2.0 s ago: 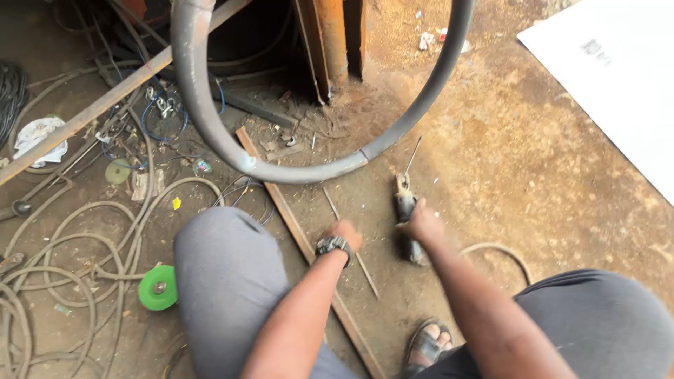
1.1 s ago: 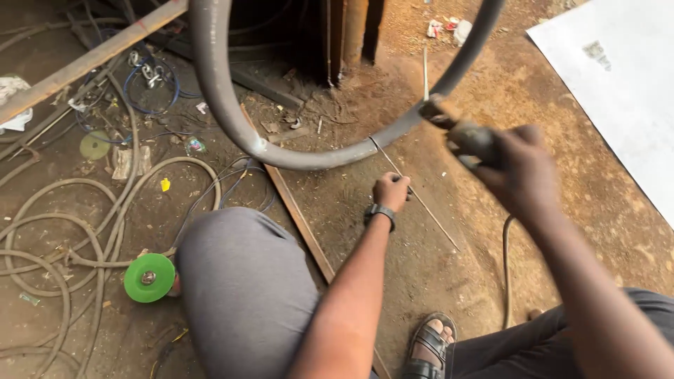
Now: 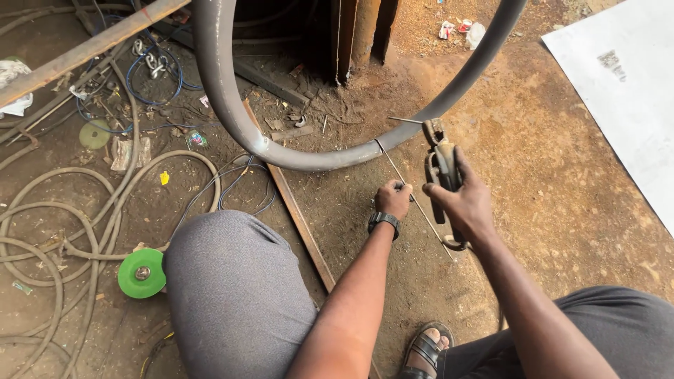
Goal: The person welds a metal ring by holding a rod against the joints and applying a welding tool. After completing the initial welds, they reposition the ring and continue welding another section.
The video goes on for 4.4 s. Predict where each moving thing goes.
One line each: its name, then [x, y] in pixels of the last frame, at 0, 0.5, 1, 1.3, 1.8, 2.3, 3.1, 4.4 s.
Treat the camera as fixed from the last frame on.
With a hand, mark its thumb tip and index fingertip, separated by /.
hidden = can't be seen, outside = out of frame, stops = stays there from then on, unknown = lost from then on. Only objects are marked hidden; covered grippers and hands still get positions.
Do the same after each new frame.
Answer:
welding electrode holder: [445, 171] [490, 143] [438, 171] stops
right hand: [427, 191]/[461, 150] [474, 188]/[497, 126] [434, 203]/[448, 154] [432, 202]/[448, 152] stops

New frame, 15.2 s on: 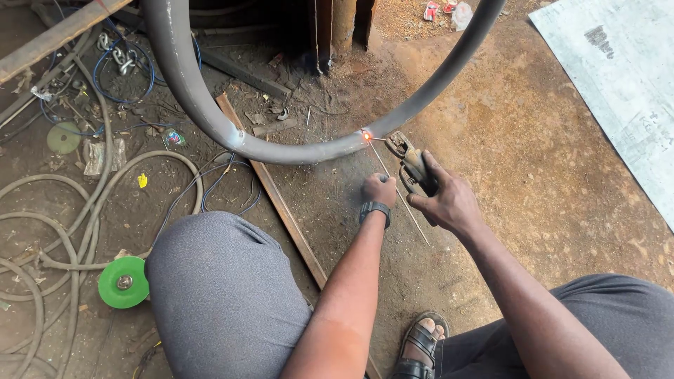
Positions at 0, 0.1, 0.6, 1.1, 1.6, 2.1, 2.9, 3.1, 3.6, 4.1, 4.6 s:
thin metal filler rod: [399, 193] [399, 193] [399, 193] [399, 193] [388, 199] [383, 201] [383, 199] [379, 199] [372, 199] stops
left hand: [391, 179]/[389, 181] [389, 180]/[391, 184] [393, 178]/[389, 180] [391, 178]/[387, 178] [378, 182]/[383, 183] [377, 179]/[379, 181] [378, 174]/[380, 176] [375, 174]/[377, 176] [370, 176]/[370, 176] stops

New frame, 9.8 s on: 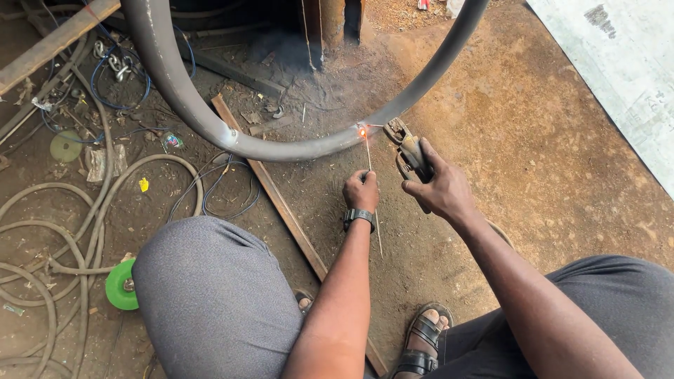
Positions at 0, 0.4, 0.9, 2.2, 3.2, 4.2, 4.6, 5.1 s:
thin metal filler rod: [374, 196] [376, 196] [373, 196] [353, 193] [356, 193] [369, 200] [389, 194] [389, 194]
left hand: [371, 172]/[371, 173] [371, 171]/[374, 174] [369, 173]/[372, 175] [356, 171]/[358, 173] [356, 174]/[357, 175] [368, 178]/[368, 179] [382, 174]/[384, 176] [381, 171]/[382, 173]
right hand: [407, 186]/[427, 138] [405, 187]/[425, 139] [403, 192]/[422, 145] [405, 193]/[421, 145] [406, 190]/[425, 145] [405, 195]/[410, 142] [408, 191]/[428, 142] [408, 191]/[427, 142]

